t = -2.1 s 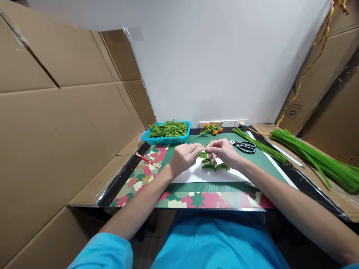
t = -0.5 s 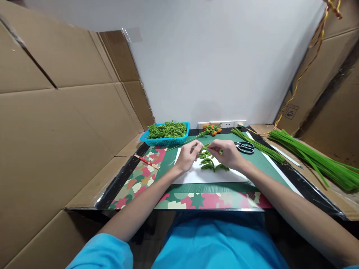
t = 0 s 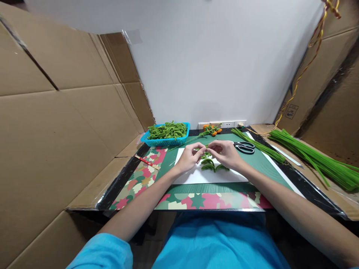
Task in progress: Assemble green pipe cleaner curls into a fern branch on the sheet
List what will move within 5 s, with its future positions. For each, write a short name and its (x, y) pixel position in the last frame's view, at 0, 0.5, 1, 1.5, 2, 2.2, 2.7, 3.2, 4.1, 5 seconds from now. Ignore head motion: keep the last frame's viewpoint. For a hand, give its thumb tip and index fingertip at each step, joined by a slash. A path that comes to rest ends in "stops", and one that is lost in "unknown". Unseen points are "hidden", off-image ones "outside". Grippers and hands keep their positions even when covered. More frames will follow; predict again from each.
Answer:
right hand: (206, 150)/(207, 152) (208, 150)/(212, 152) (211, 153)/(213, 157) (212, 153)/(210, 154) (209, 151)/(211, 156) (209, 152)/(212, 157) (210, 153)/(214, 160) (208, 149)/(211, 155) (210, 151)/(213, 157) (208, 154)/(212, 160)

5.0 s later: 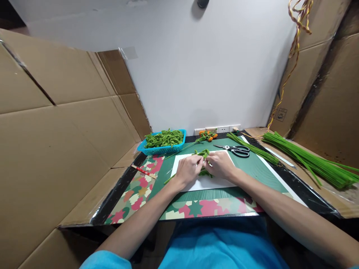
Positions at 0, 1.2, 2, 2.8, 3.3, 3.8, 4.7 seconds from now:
small green pipe cleaner curl: (205, 158) (205, 156) (224, 164) (224, 163) (224, 166) stops
short green pipe cleaner stem: (171, 179) (170, 180) (182, 168) (182, 168) (182, 168) hidden hidden
left hand: (202, 159)/(203, 165) (204, 158)/(208, 158) (189, 147)/(192, 149) (191, 151)/(193, 152) (192, 152)/(195, 152) (191, 154)/(194, 154) (193, 157)/(196, 157)
right hand: (205, 160)/(210, 166) (207, 156)/(207, 158) (223, 161)/(222, 163) (228, 162)/(226, 165) (228, 167)/(225, 167) (239, 142)/(237, 144) (244, 143)/(246, 145)

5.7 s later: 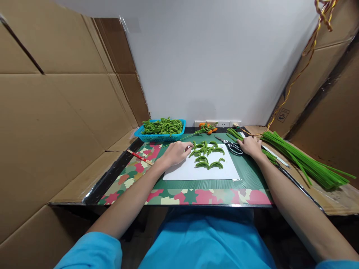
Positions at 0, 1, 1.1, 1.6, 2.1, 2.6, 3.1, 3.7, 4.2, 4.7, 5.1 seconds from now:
long green pipe cleaner: (242, 140) (219, 140) (214, 142) (211, 143) (209, 141) (207, 144) (209, 142) (209, 141) (211, 135) (217, 131) (219, 136)
left hand: (190, 148)/(193, 148) (193, 144)/(197, 133) (196, 146)/(200, 137) (198, 148)/(196, 153) (195, 144)/(194, 149) (192, 146)/(193, 147) (195, 143)/(193, 134) (193, 141)/(191, 146) (194, 142)/(190, 146) (194, 145)/(194, 147) (197, 147)/(195, 150)
right hand: (238, 139)/(243, 146) (218, 138)/(222, 143) (215, 142)/(219, 147) (215, 138)/(218, 141) (216, 137)/(219, 144) (213, 140)/(219, 147) (217, 137)/(223, 146) (216, 138)/(220, 143) (217, 136)/(222, 144) (227, 132)/(220, 138) (227, 146)/(220, 145)

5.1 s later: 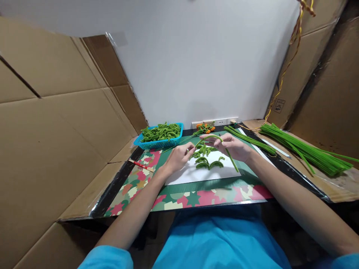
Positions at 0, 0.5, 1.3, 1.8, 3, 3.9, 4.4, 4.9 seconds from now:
long green pipe cleaner: (214, 136) (214, 137) (216, 136) (215, 128) (210, 142) (211, 143) stops
left hand: (195, 149)/(194, 152) (204, 148)/(200, 154) (209, 143)/(207, 149) (207, 143)/(207, 147) (206, 140)/(203, 148) (208, 143)/(205, 147) (208, 143)/(205, 148) (209, 145)/(207, 151)
right hand: (222, 146)/(215, 145) (216, 135)/(215, 134) (217, 133)/(216, 135) (219, 129)/(220, 122) (213, 145)/(212, 143) (214, 145)/(215, 145) stops

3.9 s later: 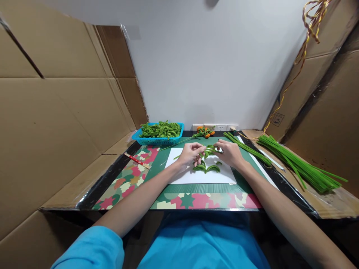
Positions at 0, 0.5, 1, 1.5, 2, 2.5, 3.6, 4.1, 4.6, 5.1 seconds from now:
long green pipe cleaner: (210, 147) (210, 147) (210, 149) (210, 148) (210, 149) (206, 145) (205, 144) (203, 145) stops
left hand: (208, 146)/(205, 150) (208, 146)/(204, 151) (209, 149)/(206, 154) (207, 150)/(207, 155) (208, 149)/(205, 154) (203, 143)/(199, 148) (200, 140)/(196, 145) (197, 139)/(194, 144) (196, 138)/(193, 142) unknown
right hand: (213, 149)/(214, 149) (214, 149)/(213, 149) (216, 149)/(215, 151) (215, 149)/(215, 151) (214, 149)/(213, 149) (209, 150)/(209, 143) (211, 148)/(211, 146) (211, 147)/(210, 148) stops

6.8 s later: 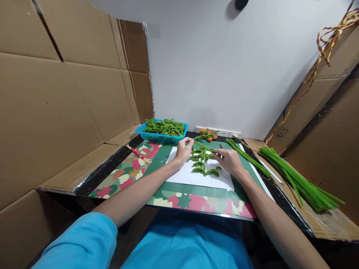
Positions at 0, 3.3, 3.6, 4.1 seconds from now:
right hand: (212, 153)/(211, 153) (216, 149)/(215, 149) stops

